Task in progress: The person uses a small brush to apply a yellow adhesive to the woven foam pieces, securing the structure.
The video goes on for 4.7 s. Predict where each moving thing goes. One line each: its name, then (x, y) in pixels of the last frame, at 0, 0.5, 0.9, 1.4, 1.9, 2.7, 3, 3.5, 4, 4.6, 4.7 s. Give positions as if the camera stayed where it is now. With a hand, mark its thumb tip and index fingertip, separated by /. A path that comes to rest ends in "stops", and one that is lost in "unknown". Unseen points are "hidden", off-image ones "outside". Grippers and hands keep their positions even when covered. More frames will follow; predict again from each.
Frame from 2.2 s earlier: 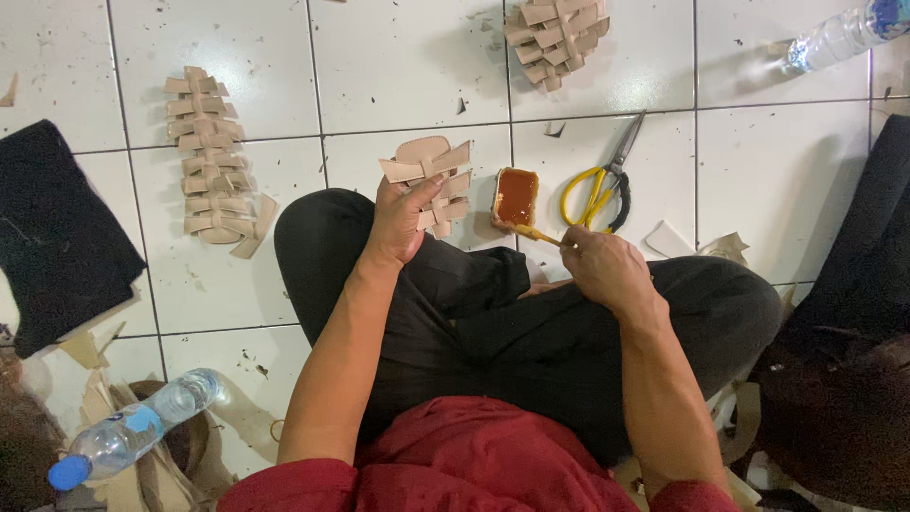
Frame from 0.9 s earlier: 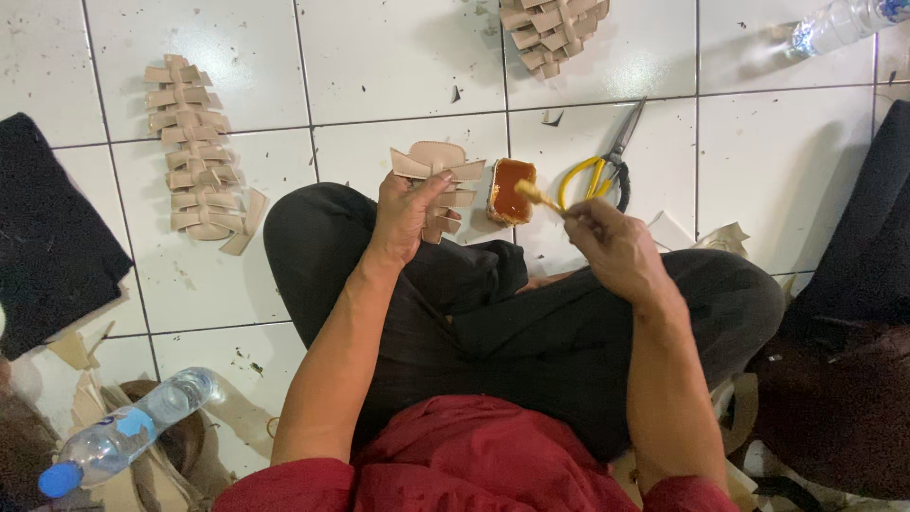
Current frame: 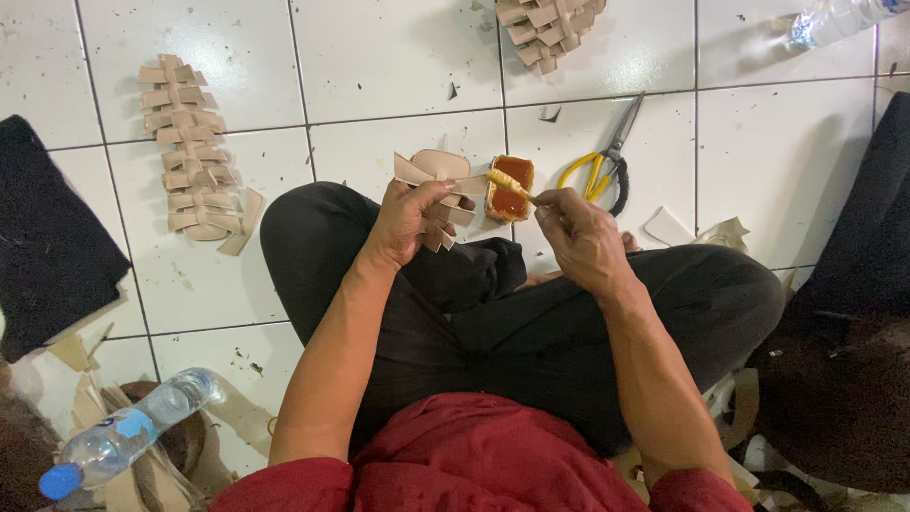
small yellow glue brush: (523, 193) (515, 200) (507, 211) (509, 214) (507, 206) (505, 213) (507, 219) (539, 208) (546, 216) (518, 202) (517, 202)
beige woven foam piece: (438, 192) (437, 182) (437, 183) (438, 183) (431, 170) (436, 171) (426, 163) (432, 152) (435, 165) stops
left hand: (453, 188)/(450, 172) (462, 182)/(447, 154) (464, 187)/(447, 153) (462, 183)/(442, 148) (458, 185)/(436, 150) (462, 192)/(441, 149) (454, 179)/(428, 141) (428, 154)/(425, 136) (457, 176)/(435, 147) stops
right hand: (541, 215)/(537, 202) (532, 221)/(530, 208) (526, 227)/(521, 217) (529, 230)/(525, 220) (524, 225)/(523, 213) (525, 230)/(521, 221) (527, 232)/(521, 225) (555, 224)/(557, 222) (562, 231)/(568, 229) (536, 223)/(536, 212) (533, 223)/(533, 211)

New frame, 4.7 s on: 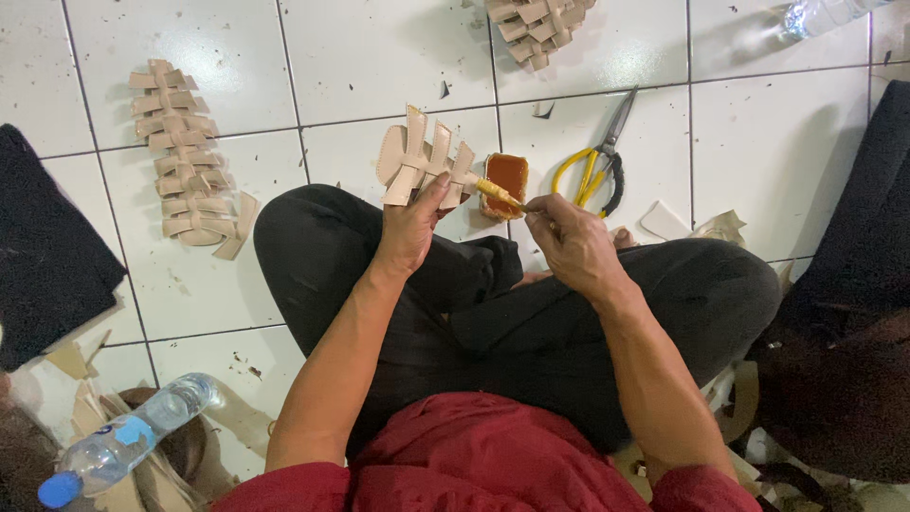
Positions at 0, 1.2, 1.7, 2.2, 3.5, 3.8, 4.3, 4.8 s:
small yellow glue brush: (512, 201) (535, 205) (537, 218) (525, 231) (512, 194) (508, 196) (510, 192) (504, 203)
beige woven foam piece: (428, 164) (440, 162) (447, 161) (432, 169) (436, 160) (442, 160) (442, 162) (433, 155)
left hand: (446, 174)/(424, 141) (428, 165)/(418, 144) (426, 168)/(414, 159) (441, 178)/(425, 154) (429, 175)/(420, 155) (445, 173)/(431, 151) (446, 173)/(433, 151) (432, 158)/(427, 143)
right hand: (528, 221)/(528, 209) (551, 220)/(552, 219) (557, 230)/(560, 230) (548, 242)/(546, 235) (533, 214)/(529, 205) (524, 213)/(522, 205) (527, 210)/(524, 201) (525, 221)/(522, 212)

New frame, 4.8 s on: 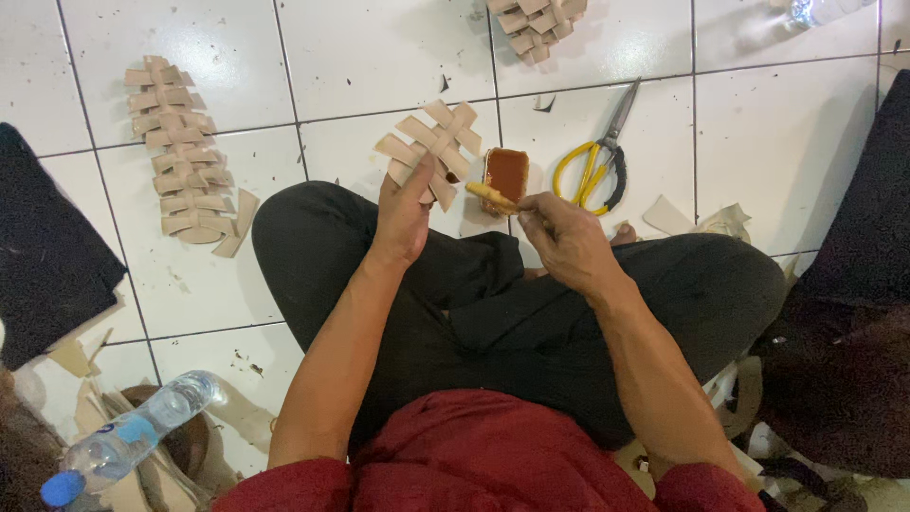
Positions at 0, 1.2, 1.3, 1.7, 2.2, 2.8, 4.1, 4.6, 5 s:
small yellow glue brush: (503, 201) (500, 211) (497, 217) (512, 192) (537, 171) (579, 143) (567, 144) (527, 193) (525, 195)
beige woven foam piece: (431, 152) (439, 143) (439, 144) (444, 148) (203, 139) (198, 239) stops
beige woven foam piece: (537, 9) (537, 9) (537, 9) (537, 9) (537, 9) (537, 9) (420, 97) (395, 131) (397, 132)
stack of beige woven foam pieces: (533, 27) (533, 27) (533, 27) (533, 27) (533, 27) (533, 27) (426, 102) (399, 144) (388, 130)
left hand: (429, 156)/(424, 140) (434, 166)/(432, 153) (433, 162)/(431, 149) (437, 166)/(435, 155) (212, 174)/(199, 168) (190, 146)/(154, 136) (450, 119)/(426, 82) (394, 146)/(357, 126) (391, 133)/(365, 130)
right hand: (524, 219)/(521, 210) (520, 223)/(516, 216) (520, 228)/(514, 221) (530, 210)/(525, 200) (551, 195)/(550, 188) (583, 173)/(581, 166) (572, 163)/(573, 162) (542, 210)/(545, 206) (539, 209)/(545, 211)

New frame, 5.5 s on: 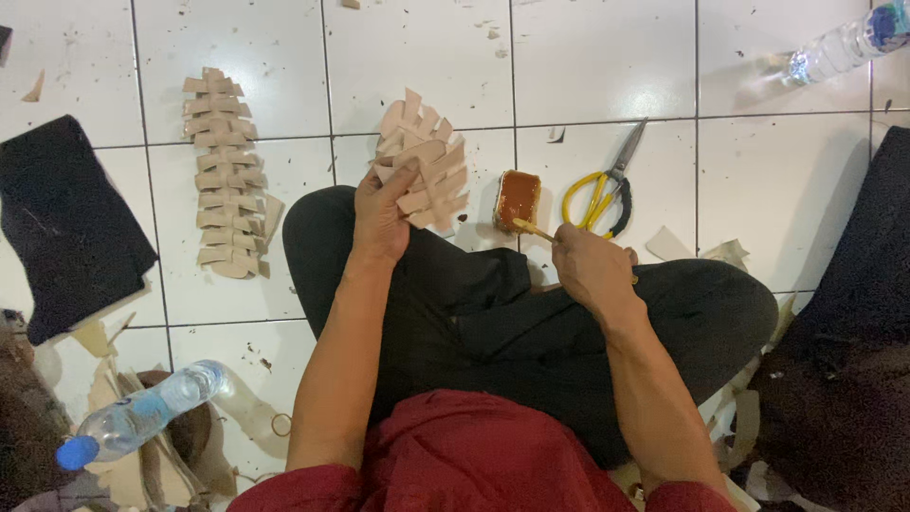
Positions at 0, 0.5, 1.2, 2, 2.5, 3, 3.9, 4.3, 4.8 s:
small yellow glue brush: (542, 233) (538, 240) (553, 203) (535, 202) (529, 206) (527, 205) (523, 213) (519, 217) (528, 213)
beige woven foam piece: (424, 181) (446, 181) (446, 187) (454, 198) (456, 203) (455, 203) (456, 199) (456, 198) (456, 185)
left hand: (416, 159)/(407, 156) (453, 167)/(432, 155) (447, 180)/(430, 155) (465, 187)/(453, 162) (470, 194)/(459, 166) (472, 193)/(461, 165) (476, 208)/(462, 171) (478, 206)/(466, 170) (479, 204)/(457, 154)
right hand: (558, 247)/(560, 245) (558, 251)/(559, 248) (567, 224)/(566, 218) (553, 223)/(550, 211) (546, 226)/(545, 218) (543, 225)/(542, 215) (540, 231)/(538, 221) stops

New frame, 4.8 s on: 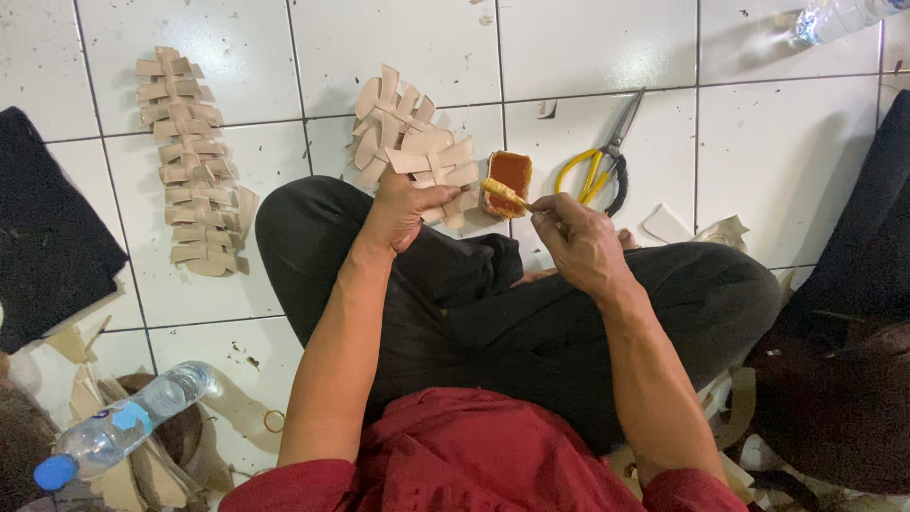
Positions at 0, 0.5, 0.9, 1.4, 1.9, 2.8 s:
small yellow glue brush: (518, 199) (509, 204) (510, 201) (504, 213) (516, 194) (511, 191)
beige woven foam piece: (438, 174) (438, 172) (438, 172) (436, 166) (423, 152) (425, 152)
left hand: (465, 191)/(439, 136) (463, 179)/(438, 134) (463, 181)/(438, 136) (458, 170)/(432, 130) stops

